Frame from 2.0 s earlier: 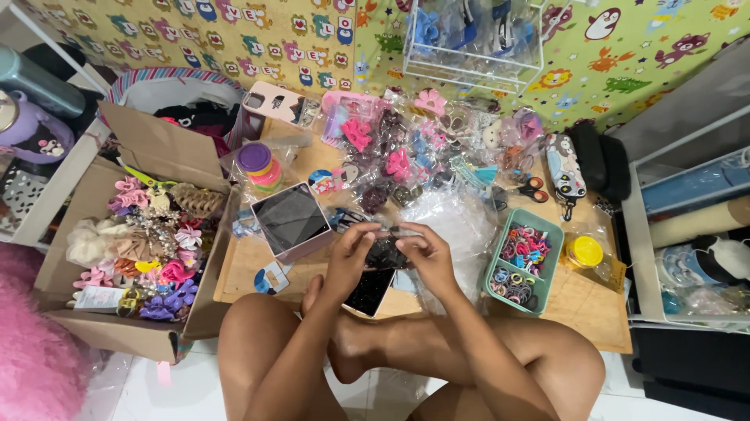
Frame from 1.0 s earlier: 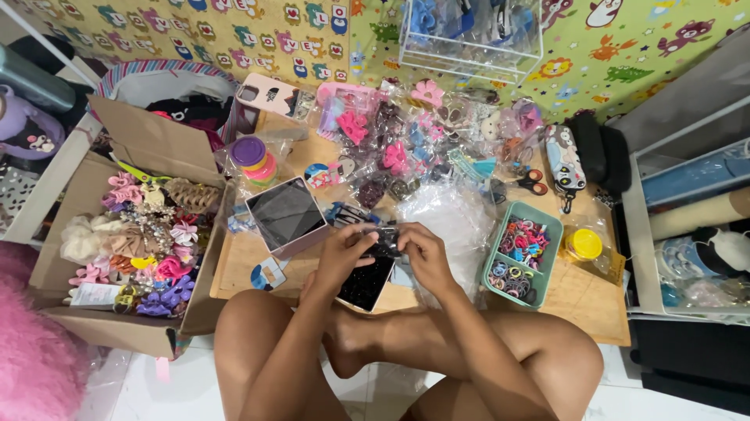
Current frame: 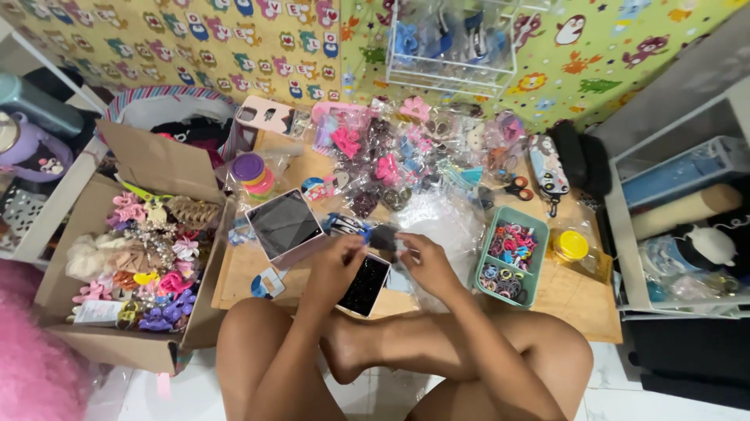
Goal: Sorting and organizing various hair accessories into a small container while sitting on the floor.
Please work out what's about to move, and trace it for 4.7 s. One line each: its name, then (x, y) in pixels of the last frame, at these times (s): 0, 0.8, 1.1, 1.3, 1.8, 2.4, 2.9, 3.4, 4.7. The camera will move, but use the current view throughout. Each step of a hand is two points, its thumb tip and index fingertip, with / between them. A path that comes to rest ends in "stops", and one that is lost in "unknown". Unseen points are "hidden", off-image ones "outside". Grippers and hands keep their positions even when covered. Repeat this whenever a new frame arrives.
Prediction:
small clear plastic bag: hidden hidden (444, 220) (435, 214) (408, 231) (405, 242) (403, 241) (382, 246) (388, 259)
left hand: (368, 250)/(365, 240) (376, 269)/(377, 254) (381, 263)/(380, 249) (383, 251)/(381, 238) (389, 253)/(383, 240) (390, 248)/(386, 237) (371, 238)/(377, 238) (389, 255)/(371, 227) (381, 267)/(377, 248)
right hand: (399, 253)/(393, 234) (427, 246)/(440, 224) (445, 223)/(449, 221) (453, 214)/(454, 210) (422, 238)/(427, 224) (420, 234)/(417, 224) (422, 232)/(420, 226) (429, 223)/(428, 225) (395, 266)/(397, 229)

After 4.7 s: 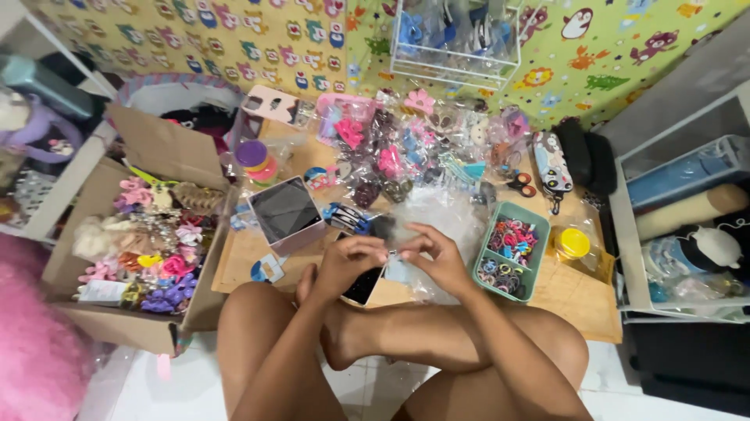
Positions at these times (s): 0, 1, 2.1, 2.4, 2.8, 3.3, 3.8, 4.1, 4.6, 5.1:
small clear plastic bag: (393, 251) (361, 249) (381, 258) (382, 258) (381, 264) hidden hidden hidden hidden hidden
left hand: (385, 258)/(383, 239) (356, 254)/(352, 250) (384, 274)/(394, 257) (383, 275)/(399, 262) (382, 278)/(395, 253) (372, 271)/(375, 267) (351, 252)/(349, 243) (351, 253)/(353, 248) (353, 237)/(339, 231) (349, 233)/(342, 228)
right hand: (399, 258)/(404, 222) (372, 262)/(378, 259) (383, 252)/(380, 252) (377, 258)/(372, 255) (381, 272)/(373, 269) (375, 278)/(361, 271) (373, 272)/(361, 267) (368, 286)/(349, 272) (360, 297)/(349, 260) (368, 276)/(360, 245)

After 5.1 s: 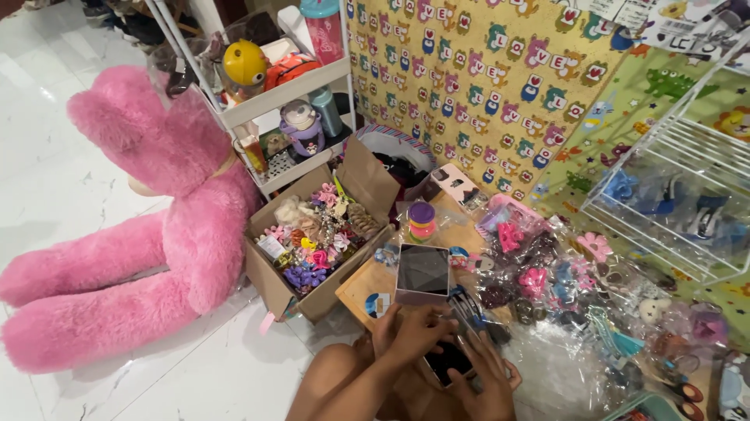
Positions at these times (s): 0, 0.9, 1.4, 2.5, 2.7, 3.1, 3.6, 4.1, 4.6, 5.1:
small clear plastic bag: hidden (482, 340) (491, 360) (456, 386) (454, 385) (449, 286) (446, 295) (450, 304) (471, 327) (465, 329)
left hand: (456, 321)/(451, 313) (477, 319)/(476, 320) (491, 362)/(497, 358) (465, 388)/(464, 377) (460, 382)/(460, 368) (465, 302)/(452, 272) (459, 303)/(457, 281) (458, 311)/(455, 292) (459, 335)/(467, 318) (465, 340)/(474, 320)
right hand: (452, 370)/(460, 338) (488, 364)/(485, 360) (507, 383)/(507, 387) (461, 381)/(459, 371) (459, 379)/(459, 369) (444, 373)/(449, 348) (444, 360)/(445, 354) (464, 347)/(461, 343) (483, 334)/(485, 328) (471, 341)/(469, 331)

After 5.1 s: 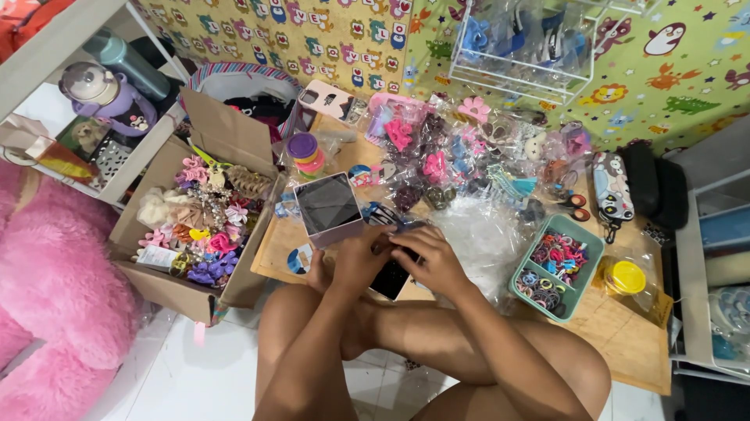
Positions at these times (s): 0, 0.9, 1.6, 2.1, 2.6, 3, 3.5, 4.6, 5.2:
small clear plastic bag: (387, 240) (410, 233) (386, 232) (403, 232) (397, 235) (396, 240) (392, 230) (408, 230) (398, 235)
left hand: (392, 249)/(393, 227) (404, 250)/(399, 235) (394, 238)/(387, 222) (394, 244)/(393, 231) (397, 248)/(395, 234) (406, 250)/(404, 236) (400, 234)/(393, 220) (401, 245)/(401, 233) (397, 242)/(395, 230)
right hand: (394, 249)/(389, 240) (418, 238)/(423, 233) (384, 274)/(387, 271) (423, 229)/(421, 227) (411, 233)/(406, 227) (402, 240)/(403, 239) (400, 262)/(403, 252) (426, 231)/(423, 222) (416, 235)/(419, 236)

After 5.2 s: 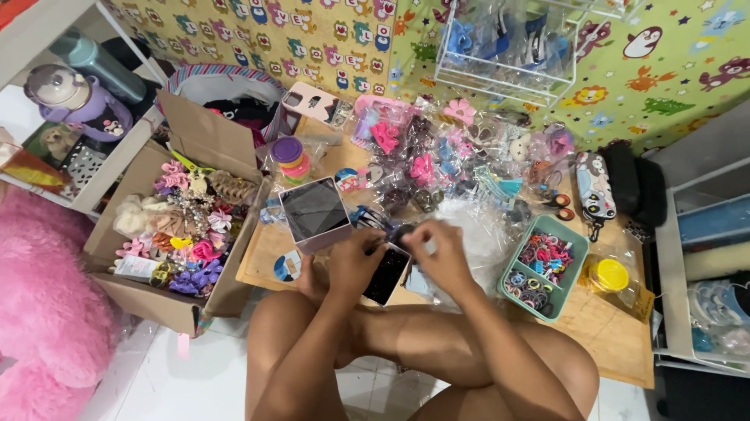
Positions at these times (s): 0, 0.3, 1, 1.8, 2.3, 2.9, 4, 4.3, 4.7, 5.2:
small clear plastic bag: (387, 240) (380, 239) (393, 237) (392, 237) (374, 233) (402, 237) (375, 235) (375, 237) (370, 229) (392, 238)
left hand: (386, 246)/(383, 234) (385, 242)/(382, 231) (382, 244)/(380, 234) (395, 238)/(383, 225) (386, 236)/(372, 219) (402, 249)/(395, 234) (389, 234)/(377, 222) (392, 237)/(380, 225) (380, 231)/(368, 219) (383, 245)/(382, 230)
right hand: (405, 239)/(408, 240) (386, 285)/(385, 269) (405, 241)/(403, 235) (403, 242)/(399, 233) (382, 274)/(382, 271) (421, 232)/(413, 228) (379, 282)/(383, 266) (375, 282)/(377, 276) (390, 262)/(385, 261) (409, 240)/(404, 237)

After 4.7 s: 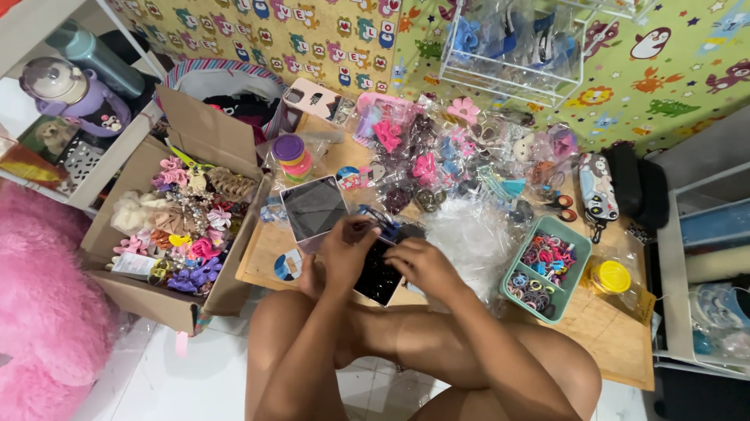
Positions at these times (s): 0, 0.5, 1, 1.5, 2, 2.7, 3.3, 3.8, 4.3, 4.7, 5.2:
small clear plastic bag: (370, 227) (393, 236) (385, 243) (395, 242) (386, 245) (359, 238) (364, 240) (369, 239) (378, 237) (388, 243) (377, 231)
left hand: (380, 229)/(368, 217) (383, 243)/(382, 228) (392, 249)/(387, 233) (390, 258)/(395, 241) (398, 256)/(398, 239) (375, 235)/(366, 228) (380, 239)/(374, 229) (381, 240)/(375, 230) (382, 243)/(374, 233) (394, 254)/(388, 243) (384, 228)/(372, 218)
right hand: (389, 260)/(385, 259) (410, 239)/(404, 235) (397, 249)/(392, 240) (398, 253)/(399, 256) (390, 259)/(391, 246) (376, 277)/(377, 272) (380, 285)/(380, 267) (383, 267)/(379, 263) (412, 229)/(414, 218) (403, 242)/(395, 239) (393, 260)/(394, 251)

